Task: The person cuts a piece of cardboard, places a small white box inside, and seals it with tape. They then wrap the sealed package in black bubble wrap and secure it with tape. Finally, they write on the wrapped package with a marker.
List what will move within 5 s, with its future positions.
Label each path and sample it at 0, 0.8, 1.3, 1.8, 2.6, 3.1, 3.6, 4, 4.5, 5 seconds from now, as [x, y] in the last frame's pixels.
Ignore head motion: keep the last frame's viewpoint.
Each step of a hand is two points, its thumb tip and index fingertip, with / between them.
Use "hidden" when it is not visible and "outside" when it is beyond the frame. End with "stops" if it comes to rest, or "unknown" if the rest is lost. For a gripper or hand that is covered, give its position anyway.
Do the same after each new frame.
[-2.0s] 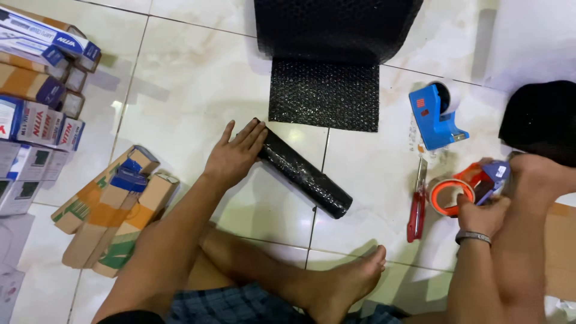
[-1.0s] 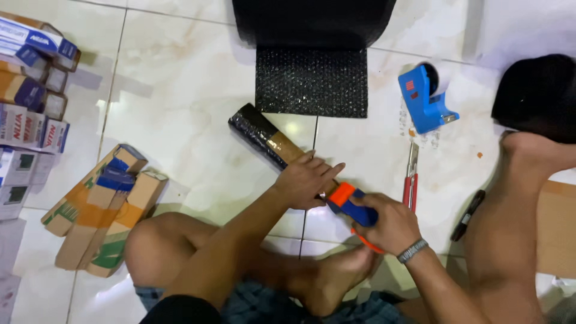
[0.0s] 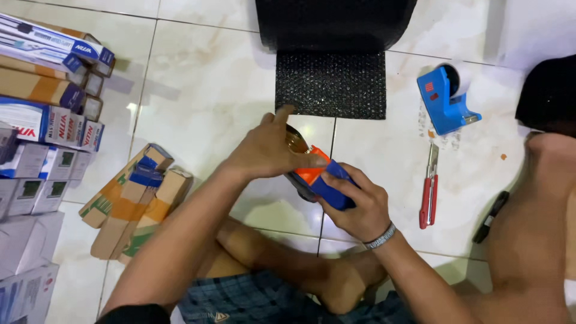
black bubble-wrapped package: [297, 157] [363, 213] [314, 171] [346, 163] [309, 166] [363, 172] [307, 167] [290, 155] [316, 155] [291, 164]
orange and blue packing tape gun: [326, 178] [385, 190] [360, 198] [392, 232] [360, 196] [461, 220] [354, 196] [359, 200] [363, 182] [358, 202]
left hand: [316, 157]/[296, 108] [359, 206]/[356, 190] [301, 167]/[316, 137] [361, 178]/[322, 136] [307, 190]/[321, 150] [374, 212]/[376, 152] [293, 186]/[306, 144] [326, 193]/[340, 170] [320, 179]/[323, 129] [271, 144]/[267, 128]
right hand: [322, 201]/[325, 180] [396, 219]/[370, 177] [351, 217]/[364, 194] [381, 240]/[365, 223] [365, 219]/[359, 195] [449, 248]/[458, 217] [356, 214]/[354, 195] [367, 221]/[361, 193] [357, 204]/[363, 179] [365, 222]/[355, 201]

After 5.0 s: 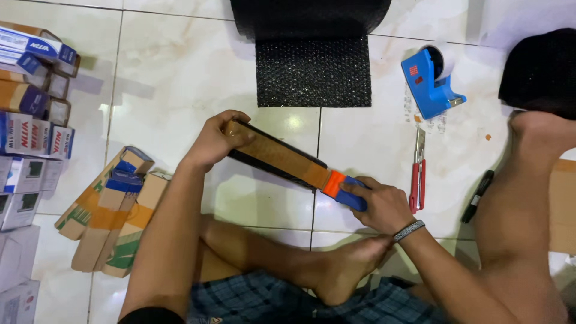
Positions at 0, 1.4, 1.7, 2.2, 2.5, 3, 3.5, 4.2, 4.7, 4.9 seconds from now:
black bubble-wrapped package: [275, 156] [316, 174] [311, 176] [311, 176] [311, 175] [313, 174] stops
orange and blue packing tape gun: [346, 190] [480, 146] stops
black marker: [478, 196] [455, 185] [370, 221] [417, 169] [333, 192] [309, 203] [330, 194] [361, 205] [384, 207] [420, 224]
left hand: [253, 136]/[248, 120] [292, 189]/[277, 162] [338, 231]/[329, 226] [294, 219]/[277, 212] [285, 204]/[271, 173] [291, 209]/[273, 179] [292, 209]/[275, 177] [315, 218]/[301, 201] [333, 224]/[327, 189] [296, 218]/[286, 165]
right hand: [354, 209]/[343, 188] [434, 189]/[445, 187] [339, 214]/[346, 216] [398, 155]/[400, 162] [323, 180]/[321, 177] [299, 190]/[302, 188] [315, 179]/[318, 180] [337, 198]/[344, 211] [371, 214]/[380, 216] [414, 227]/[425, 222]

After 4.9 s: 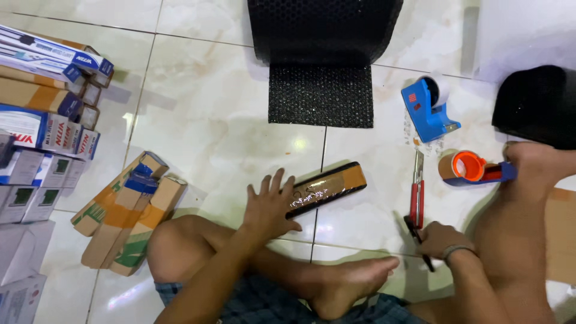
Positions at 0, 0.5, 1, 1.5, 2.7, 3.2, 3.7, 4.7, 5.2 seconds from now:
black bubble-wrapped package: [321, 189] [347, 201] hidden hidden hidden hidden hidden hidden hidden
black marker: [419, 243] [394, 255] stops
cardboard box with blue end: [118, 221] [118, 221] [118, 221] [118, 221] [108, 234] [237, 168] [314, 181] [317, 185] [321, 145]
black bubble wrap roll: [323, 39] [323, 39] [323, 39] [336, 56] [288, 106] [312, 78] [322, 113] [323, 108] [324, 76]
left hand: [299, 230]/[293, 179] [310, 244]/[306, 200] [294, 213]/[293, 200] [312, 199]/[317, 165] [244, 198]/[239, 178] [309, 209]/[305, 210] [301, 213]/[303, 214] [308, 206]/[310, 207] [308, 163]/[317, 135]
right hand: [414, 246]/[425, 242] [375, 187]/[371, 173] unknown

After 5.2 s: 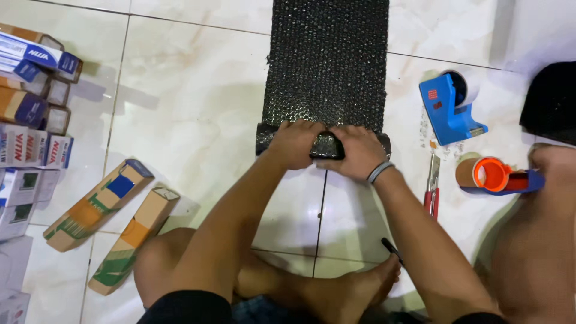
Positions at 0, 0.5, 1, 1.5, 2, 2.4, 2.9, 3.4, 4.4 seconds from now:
cardboard box with blue end: [324, 144] [318, 232] [321, 197] [330, 152] [319, 234] [321, 193] [327, 130] [323, 184] [324, 219]
black bubble wrap roll: [328, 63] [324, 120] [325, 95] [329, 70] [321, 106] [326, 82] [331, 50] [329, 79] [327, 101]
red utility knife: [432, 191] [432, 191] [432, 191] [432, 191] [432, 191] [432, 191] [432, 191] [431, 197] [299, 188]
left hand: [309, 162]/[319, 131] [308, 246]/[306, 208] [319, 171]/[306, 162] [328, 172]/[333, 130] [336, 154]/[319, 146] [331, 238]/[329, 200] [354, 145]/[334, 116] [331, 211]/[329, 171] [267, 189]/[274, 165]
right hand: [321, 159]/[327, 129] [315, 249]/[328, 213] [327, 168]/[340, 164] [332, 177]/[337, 136] [308, 244]/[323, 215] [301, 158]/[323, 152] [391, 180]/[401, 164] [421, 220]/[440, 206] [319, 191]/[295, 185]

